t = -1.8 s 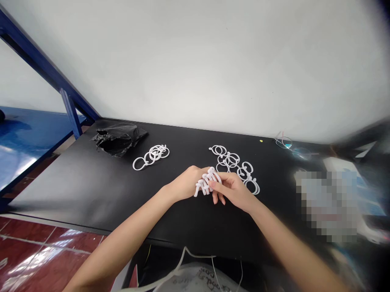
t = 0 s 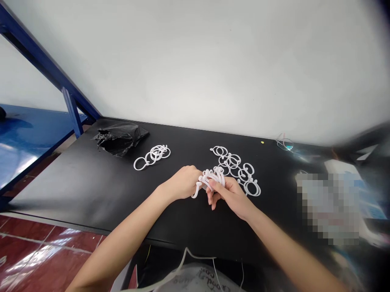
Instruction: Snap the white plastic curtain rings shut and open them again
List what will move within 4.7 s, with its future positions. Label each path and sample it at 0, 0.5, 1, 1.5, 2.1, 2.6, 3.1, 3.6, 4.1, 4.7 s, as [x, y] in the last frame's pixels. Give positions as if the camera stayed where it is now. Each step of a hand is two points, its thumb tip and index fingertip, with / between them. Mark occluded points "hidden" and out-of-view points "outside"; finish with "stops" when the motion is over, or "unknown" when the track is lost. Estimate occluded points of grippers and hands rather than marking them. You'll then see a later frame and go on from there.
bunch of white curtain rings: [210, 180] [213, 179] [215, 174] [217, 177] [194, 167] [160, 161] [160, 166] stops
bunch of white curtain rings: [225, 158] [225, 158] [225, 158] [225, 158] [225, 158] [225, 158] [225, 158] [232, 163] [224, 168] [218, 173]
left hand: [202, 183]/[197, 191] [207, 183]/[207, 195] [204, 174]/[200, 182] [211, 176]/[210, 186] [184, 171]/[191, 169] [157, 157]/[153, 152] [193, 166]/[194, 162] [220, 165]/[225, 162] [211, 165]/[219, 164] [210, 164]/[209, 156]
right hand: [209, 180]/[207, 194] [214, 180]/[214, 200] [208, 179]/[206, 188] [210, 184]/[210, 200] [220, 170]/[219, 166] [223, 167]/[221, 164] [244, 158]/[247, 156] [237, 164]/[236, 159] [229, 168]/[226, 162] [223, 181]/[222, 172]

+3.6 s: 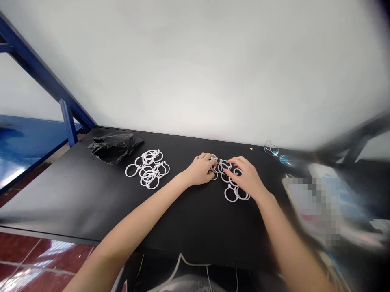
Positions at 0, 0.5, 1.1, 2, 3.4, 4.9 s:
bunch of white curtain rings: [221, 168] [213, 173] [206, 177] [200, 180] [201, 172] [203, 172]
left hand: [211, 171]/[216, 167] [202, 171]/[210, 170] [200, 169]/[200, 162] [207, 173]/[208, 167] [208, 178]/[213, 165] [208, 173]/[210, 160]
right hand: [227, 169]/[226, 164] [220, 173]/[217, 167] [212, 185]/[212, 177] [212, 178]/[214, 170] [207, 174]/[211, 175] [206, 179]/[211, 174]

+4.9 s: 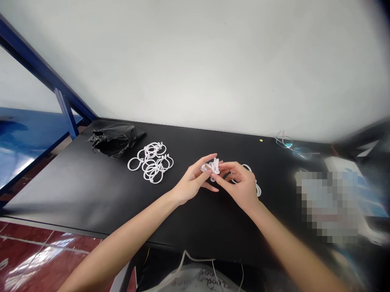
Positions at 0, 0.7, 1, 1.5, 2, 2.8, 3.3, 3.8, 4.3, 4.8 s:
bunch of white curtain rings: [211, 169] [210, 172] [210, 171] [214, 177] [213, 176] [209, 170] [213, 178] [217, 181] [215, 183] [215, 195]
left hand: [215, 169]/[217, 154] [210, 164]/[214, 158] [213, 170]/[217, 158] [212, 166]/[220, 155] [205, 157]/[219, 153] [198, 153]/[221, 159] [226, 198]/[242, 204] [232, 211]/[244, 204] [220, 184]/[230, 200] [216, 201]/[198, 200]
right hand: [213, 175]/[218, 169] [216, 173]/[217, 167] [219, 170]/[221, 169] [221, 171]/[216, 166] [214, 192]/[209, 189] [211, 189]/[204, 182] [220, 194]/[212, 191] [236, 177]/[205, 175] [228, 186]/[204, 172] [220, 205]/[212, 190]

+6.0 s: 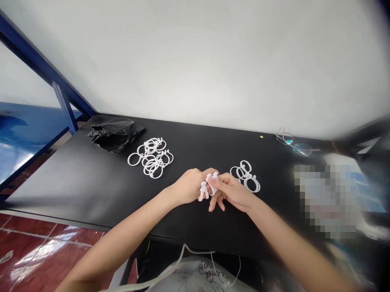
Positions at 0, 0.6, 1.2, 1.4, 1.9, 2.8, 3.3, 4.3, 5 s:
bunch of white curtain rings: [208, 186] [209, 183] [212, 190] [211, 187] [161, 162] hidden hidden hidden hidden
bunch of white curtain rings: [246, 175] [246, 175] [246, 175] [246, 175] [246, 175] [215, 174] [214, 171] [207, 162] [206, 164]
left hand: [210, 190]/[219, 179] [214, 184]/[225, 179] [223, 182]/[226, 188] [216, 183]/[222, 182] [157, 164]/[159, 166] [213, 179]/[220, 164] [203, 170]/[212, 161] [199, 175]/[206, 177] [201, 176]/[205, 176]
right hand: [207, 180]/[204, 196] [209, 187]/[210, 206] [216, 198]/[217, 222] [214, 198]/[215, 216] [213, 175]/[207, 169] [216, 178]/[215, 161] [224, 178]/[222, 171] [208, 151]/[207, 151] [216, 154]/[217, 155]

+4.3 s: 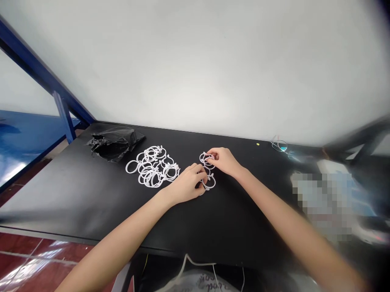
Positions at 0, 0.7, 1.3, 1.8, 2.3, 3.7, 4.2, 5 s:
bunch of white curtain rings: [208, 170] [208, 173] [214, 177] [212, 177] [211, 177] [210, 192] [214, 189] [217, 185]
left hand: [200, 184]/[206, 185] [201, 184]/[206, 184] [204, 175]/[199, 166] [212, 174]/[214, 167] [215, 184]/[217, 167] [220, 200]/[218, 167] [220, 197]/[215, 162] [213, 202]/[221, 196]
right hand: [208, 159]/[206, 159] [216, 162]/[217, 162] [223, 180]/[225, 178] [215, 175]/[213, 176] [219, 177]/[217, 186] [214, 190]/[199, 187] [218, 173]/[206, 180] [216, 196]/[213, 187]

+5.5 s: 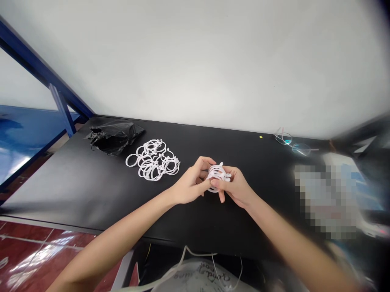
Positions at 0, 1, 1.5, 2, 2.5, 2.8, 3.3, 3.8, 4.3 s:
bunch of white curtain rings: [218, 177] [210, 184] [210, 186] [210, 185] [209, 188] [210, 190] [210, 184] stops
left hand: [216, 181]/[216, 168] [213, 188]/[210, 186] [208, 185]/[209, 184] [212, 183]/[205, 186] [213, 190]/[216, 188] [218, 195]/[217, 195] [212, 186]/[219, 180] [212, 189]/[203, 196] [214, 184]/[206, 195]
right hand: [210, 185]/[213, 183] [202, 197]/[199, 198] [203, 192]/[198, 198] [204, 189]/[202, 204] [205, 191]/[205, 221] [208, 199]/[208, 227] [207, 186]/[203, 213] [210, 190]/[210, 214] [211, 187]/[208, 209]

